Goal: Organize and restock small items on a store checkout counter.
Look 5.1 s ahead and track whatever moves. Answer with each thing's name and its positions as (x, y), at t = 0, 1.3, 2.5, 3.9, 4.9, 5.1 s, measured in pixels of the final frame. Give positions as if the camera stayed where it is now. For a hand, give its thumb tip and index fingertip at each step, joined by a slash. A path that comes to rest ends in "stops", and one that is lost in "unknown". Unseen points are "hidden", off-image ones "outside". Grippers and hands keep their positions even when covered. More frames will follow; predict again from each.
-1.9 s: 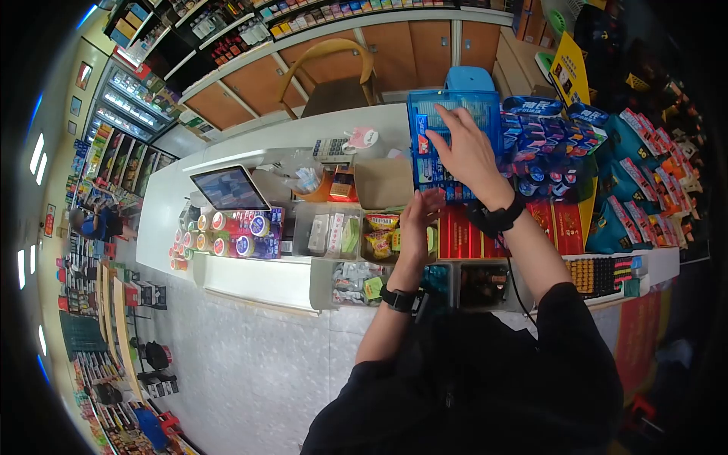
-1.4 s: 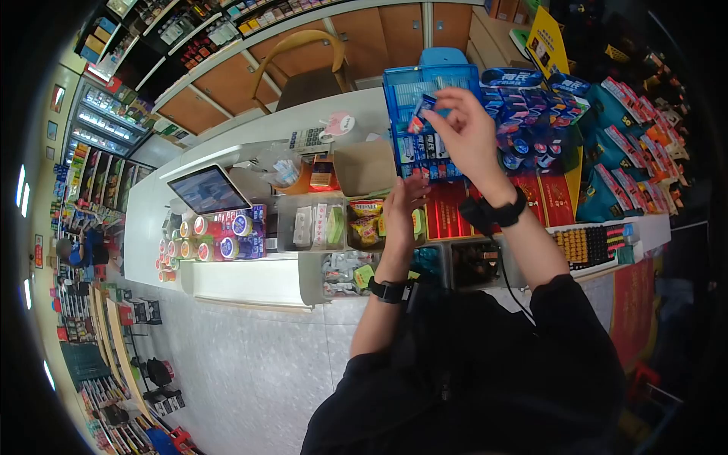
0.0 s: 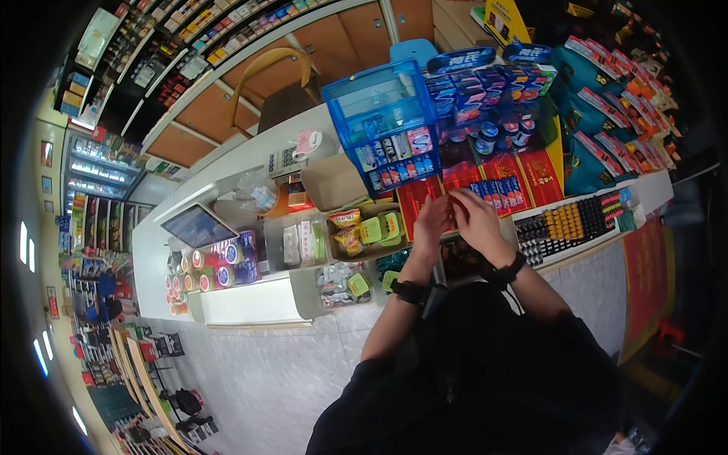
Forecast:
blue candy stick: (428, 164) (448, 203) hidden hidden hidden hidden
blue candy stick: (420, 166) (420, 166) (418, 187) hidden hidden hidden
left hand: (425, 195)/(445, 195) (451, 219)/(444, 211) (419, 203)/(413, 195) (416, 200)/(406, 189) (445, 215)/(442, 209) (430, 209)/(425, 207)
right hand: (453, 202)/(450, 185) (450, 203)/(443, 187) (424, 183)/(424, 173) (425, 186)/(417, 176) (405, 173)/(410, 163) (406, 171)/(413, 162)

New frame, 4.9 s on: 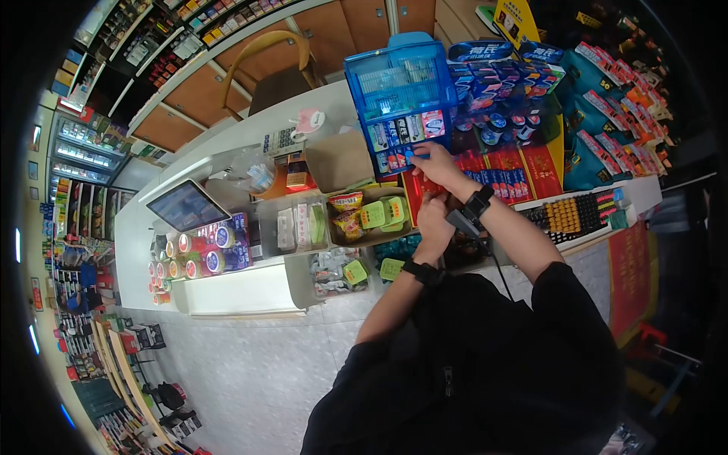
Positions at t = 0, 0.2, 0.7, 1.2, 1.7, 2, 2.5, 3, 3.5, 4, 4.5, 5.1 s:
blue and red candy stick: (411, 156) (410, 156) (429, 189) (446, 203) (450, 196) (453, 193) (458, 186) stops
blue and pink candy stick: (402, 159) (402, 159) (402, 159) (402, 159) (401, 159) (415, 173) (445, 196) (442, 195) (444, 192) (447, 189) stops
blue and pink candy stick: (392, 162) (392, 162) (392, 162) (392, 162) (392, 162) (392, 162) (392, 162) (392, 162) (393, 162) (419, 174) (439, 191) (441, 188)
left hand: (451, 202)/(448, 195) (436, 195)/(430, 194) (424, 190)/(424, 201) (421, 187)/(442, 198) (387, 195)/(419, 200) (383, 192)/(411, 196) (418, 188)/(438, 198) (413, 186)/(439, 190) (378, 194)/(411, 192) (379, 194)/(399, 193) (418, 188)/(433, 192) (400, 192)/(437, 189)
right hand: (411, 158)/(415, 149) (411, 156)/(418, 148) (432, 192)/(437, 191) (441, 179)/(439, 171) (397, 159)/(407, 153) (417, 181)/(422, 186) (448, 206)/(455, 191) (450, 194)/(450, 190) (388, 162)/(397, 154) (424, 180)/(431, 177) (447, 202)/(449, 197) (382, 167)/(388, 164)

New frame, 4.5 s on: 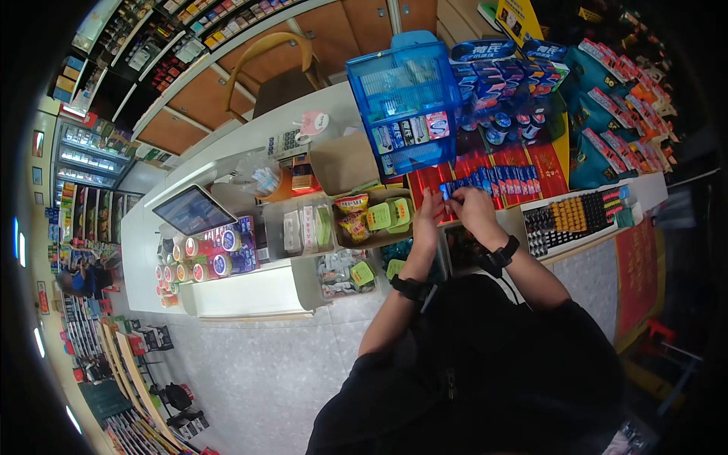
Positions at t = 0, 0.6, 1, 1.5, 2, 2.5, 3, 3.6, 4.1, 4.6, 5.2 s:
white candy stick: (388, 165) (387, 165) (401, 167) (437, 186) (439, 199) stops
left hand: (423, 190)/(439, 193) (405, 194)/(442, 190) (375, 202)/(406, 198) (408, 193)/(430, 200) (393, 192)/(418, 194) (400, 176)/(421, 181) (412, 184)/(427, 188) (402, 162)/(413, 158) (403, 139)/(410, 144) (407, 142)/(418, 144) (414, 140)/(437, 142)
right hand: (453, 204)/(455, 198) (387, 169)/(393, 165) (401, 175)/(409, 179) (441, 200)/(447, 191) (423, 135)/(437, 112) (418, 136)/(425, 118) (419, 145)/(435, 143) (417, 140)/(432, 141) (438, 143)/(440, 147) (432, 148)/(438, 125) (442, 149)/(445, 114)

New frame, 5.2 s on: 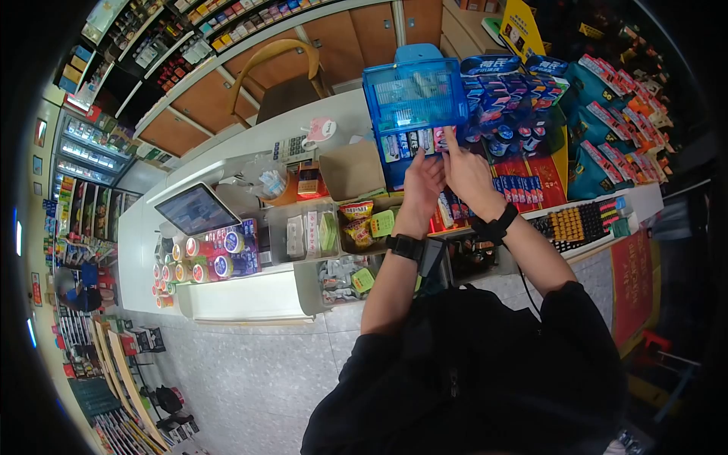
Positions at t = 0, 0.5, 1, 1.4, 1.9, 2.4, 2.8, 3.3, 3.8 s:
pink gum pack: (444, 138) (444, 136) (444, 138) (443, 174) (430, 215) (438, 212) stops
green and white gum pack: (425, 140) (425, 140) (425, 140) (425, 140) (425, 140) (425, 140) (431, 140) (479, 195) hidden
left hand: (420, 148)/(442, 151) (441, 136)/(434, 132) (438, 128)/(430, 133) (429, 165)/(430, 170) (425, 205)/(423, 212) (428, 201)/(420, 208) (419, 195)/(414, 204) (420, 202)/(428, 220) (408, 194)/(419, 201)
right hand: (447, 158)/(450, 123) (451, 162)/(451, 124) (449, 167)/(453, 132) (459, 189)/(453, 184) (447, 220)/(457, 223) (420, 155)/(435, 135) (427, 146)/(440, 140) (476, 205)/(480, 203) (441, 174)/(449, 156)

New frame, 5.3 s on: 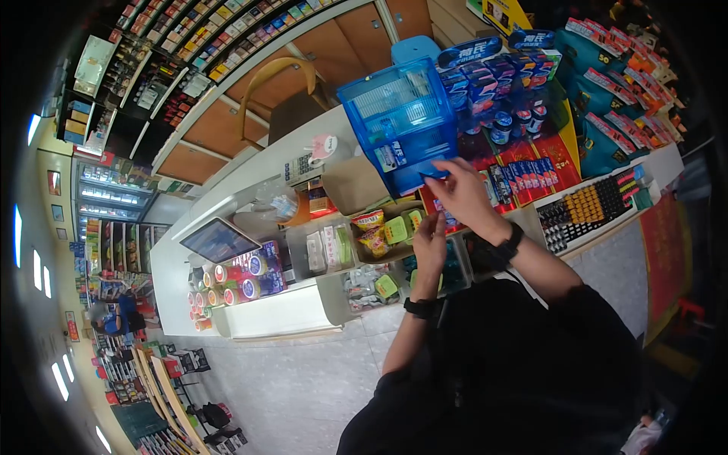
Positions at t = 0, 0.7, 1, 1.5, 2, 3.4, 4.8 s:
blue and white candy stick: (398, 154) (441, 174) (525, 172) (510, 181) (510, 181) (510, 181) hidden
green and white gum pack: (386, 158) (386, 158) (386, 158) (386, 158) (386, 158) (522, 179) (464, 144)
left hand: (444, 217)/(441, 215) (440, 220)/(439, 223) (433, 215)/(441, 224) (447, 227)/(440, 227) (448, 225)/(441, 228) (448, 228)/(441, 227) (366, 159)/(351, 153)
right hand: (422, 178)/(429, 160) (452, 200)/(454, 200) (519, 189)/(526, 182) (521, 184)/(522, 180) (451, 184)/(452, 172) (526, 183)/(527, 180) (457, 163)/(463, 146)

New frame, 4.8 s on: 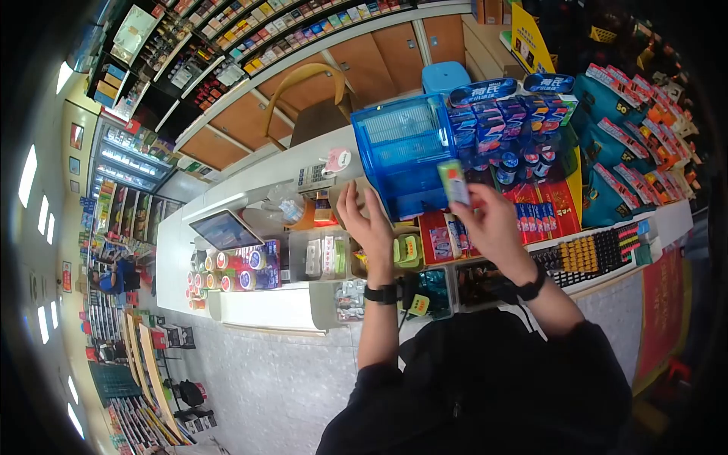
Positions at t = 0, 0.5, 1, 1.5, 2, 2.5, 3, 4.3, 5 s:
pink gum pack: (440, 241) (440, 241) (440, 241) (440, 241) (440, 241) (440, 241) (440, 241) (440, 241) (426, 135)
green and white gum pack: (483, 226) (483, 226) (483, 226) (483, 226) (477, 221) (412, 157) (398, 152) stops
green and white gum pack: (455, 184) (380, 150) (383, 157) (376, 156) stops
left hand: (364, 186)/(352, 178) (363, 186)/(366, 173) (364, 197)/(371, 184) (452, 247)/(448, 251) (465, 253)/(461, 256) (382, 210)/(379, 205) (396, 212)/(386, 203) (435, 250)/(421, 252) (410, 203)/(413, 201)
right hand: (445, 201)/(454, 186) (381, 168)/(394, 158) (376, 173)/(389, 152) (486, 234)/(500, 224) (473, 232)/(488, 235) (402, 171)/(421, 159) (394, 156)/(411, 143) (447, 221)/(453, 214) (424, 141)/(430, 121)

